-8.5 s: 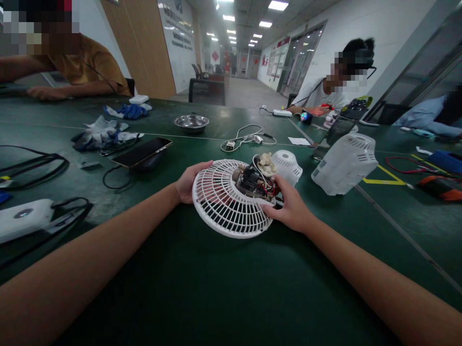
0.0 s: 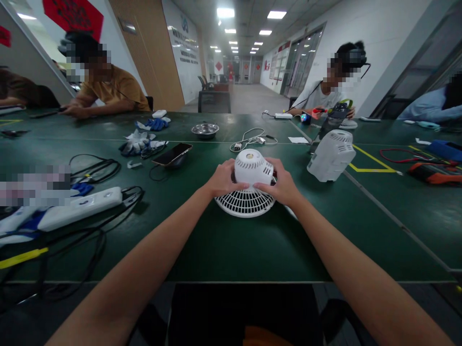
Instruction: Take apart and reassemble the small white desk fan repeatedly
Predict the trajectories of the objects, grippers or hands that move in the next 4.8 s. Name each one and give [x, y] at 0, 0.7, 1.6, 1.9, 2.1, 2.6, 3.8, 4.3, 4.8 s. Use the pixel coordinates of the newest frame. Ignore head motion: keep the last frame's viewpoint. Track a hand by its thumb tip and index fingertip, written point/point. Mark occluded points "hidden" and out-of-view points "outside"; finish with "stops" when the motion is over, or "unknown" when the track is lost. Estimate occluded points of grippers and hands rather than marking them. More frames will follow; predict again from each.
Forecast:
white fan grille with motor: [245, 196] [245, 196] [247, 197] [245, 197] [246, 198] [247, 198] [245, 185] [252, 164] [253, 168]
small white domed motor cover: [253, 168] [251, 166] [253, 176] [250, 179] [251, 180] [251, 181] [259, 169] [265, 172] [292, 167]
left hand: [249, 185]/[247, 163] [247, 184]/[243, 165] [249, 189]/[248, 154] [247, 187]/[243, 152] [247, 192]/[244, 153] [247, 193]/[247, 154] [226, 161]/[229, 163] [233, 164]/[234, 164] [236, 169]/[232, 168]
right hand: [255, 185]/[263, 160] [257, 185]/[262, 158] [254, 187]/[264, 154] [256, 189]/[260, 154] [255, 191]/[260, 155] [257, 189]/[258, 156] [259, 186]/[269, 152] [273, 163]/[263, 166] [276, 167]/[286, 152]

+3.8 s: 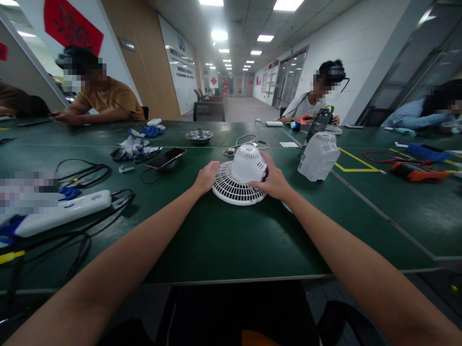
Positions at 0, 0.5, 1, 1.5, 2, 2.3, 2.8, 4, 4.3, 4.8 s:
white fan grille with motor: [238, 185] [243, 163] [245, 168] [234, 165] stops
small white domed motor cover: [248, 163] [254, 166] [280, 162] [294, 165] [294, 165] [294, 165] [294, 165] hidden hidden hidden
tall white vented fan housing: [319, 157] [319, 157] [319, 157] [319, 157] [323, 151] [317, 134] [314, 142] [322, 151] stops
left hand: [218, 162]/[222, 164] [225, 165]/[226, 165] [228, 169]/[225, 169] [221, 169]/[217, 167] stops
right hand: [251, 184]/[259, 151] [264, 162]/[254, 165] [267, 166]/[276, 152] [303, 157]/[320, 142] [308, 162]/[330, 159] [300, 151]/[323, 144] [300, 157]/[321, 151] [320, 150]/[341, 143] [319, 151]/[342, 144] [314, 154]/[341, 144]

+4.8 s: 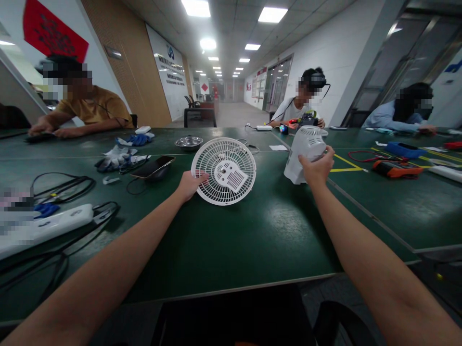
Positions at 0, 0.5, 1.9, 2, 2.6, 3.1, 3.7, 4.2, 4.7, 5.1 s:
white fan grille with motor: [224, 171] [224, 171] [225, 171] [225, 171] [225, 171] [233, 171] [228, 184] [228, 191] stops
small white domed motor cover: hidden hidden [264, 166] [263, 167] [258, 165] [258, 165] [258, 165] [258, 165] [258, 168] [253, 157]
left hand: [210, 175]/[207, 173] [210, 175]/[207, 174] [210, 175]/[208, 173] [210, 175]/[208, 174] [210, 174]/[209, 174] [213, 169]/[211, 169] [203, 165]/[215, 173] [210, 174]/[212, 176] stops
right hand: [300, 157]/[324, 146] [301, 156]/[325, 145] [263, 177]/[274, 169] [262, 179]/[272, 172] [249, 170]/[239, 181] [250, 171]/[245, 172] [243, 184]/[256, 175] [252, 176]/[255, 168] [261, 180]/[269, 162] [270, 159]/[263, 163]

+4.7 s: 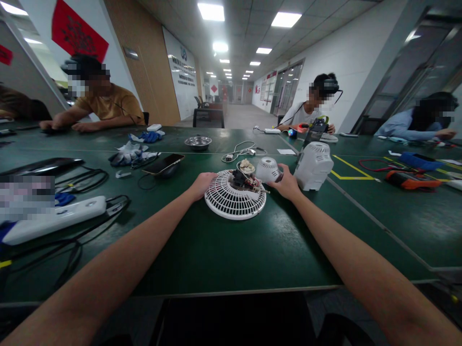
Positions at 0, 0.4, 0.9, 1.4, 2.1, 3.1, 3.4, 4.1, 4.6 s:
white fan grille with motor: [235, 193] [236, 192] [235, 195] [236, 196] [236, 201] [235, 201] [234, 201] [237, 206] [238, 205]
small white domed motor cover: [268, 171] [266, 161] [244, 168] [243, 173] [245, 178] [243, 175] [242, 176] [241, 180] [243, 181]
left hand: [219, 175]/[220, 177] [216, 175]/[218, 175] [219, 178]/[227, 169] [221, 180]/[233, 171] [236, 190]/[236, 179] [235, 190]/[235, 178] [235, 191]/[235, 178] [237, 202]/[234, 158] [240, 201]/[239, 162]
right hand: [268, 183]/[277, 166] [280, 163]/[272, 166] [252, 186]/[259, 161] [253, 188]/[254, 164] [250, 194]/[253, 165] [246, 192]/[252, 164] [245, 191]/[251, 164] [250, 197]/[251, 165] [251, 198]/[251, 164]

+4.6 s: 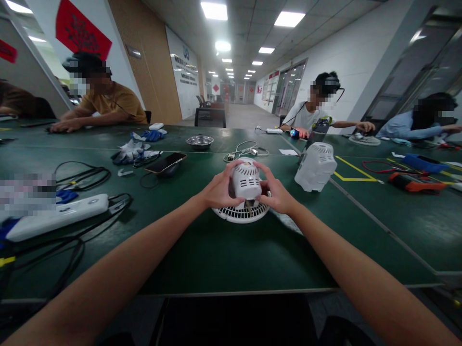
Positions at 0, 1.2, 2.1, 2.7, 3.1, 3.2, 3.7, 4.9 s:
white fan grille with motor: [241, 206] [239, 207] [240, 192] [243, 177] [242, 179] [243, 178] [238, 177] [239, 177]
small white domed motor cover: [246, 182] [245, 184] [254, 173] [255, 179] [261, 178] [278, 169] [282, 175] [282, 175]
tall white vented fan housing: [316, 167] [316, 167] [316, 167] [316, 167] [316, 167] [316, 167] [316, 167] [300, 152]
left hand: [243, 201]/[242, 162] [241, 209]/[240, 166] [214, 163]/[222, 170] [227, 174]/[227, 173] [229, 176]/[227, 176] [229, 176]/[226, 176] stops
right hand: [254, 198]/[255, 165] [247, 198]/[251, 166] [255, 193]/[265, 161] [262, 175]/[254, 179] [268, 171]/[271, 167] [272, 172]/[281, 163] [292, 169]/[304, 153] [290, 166]/[313, 157]

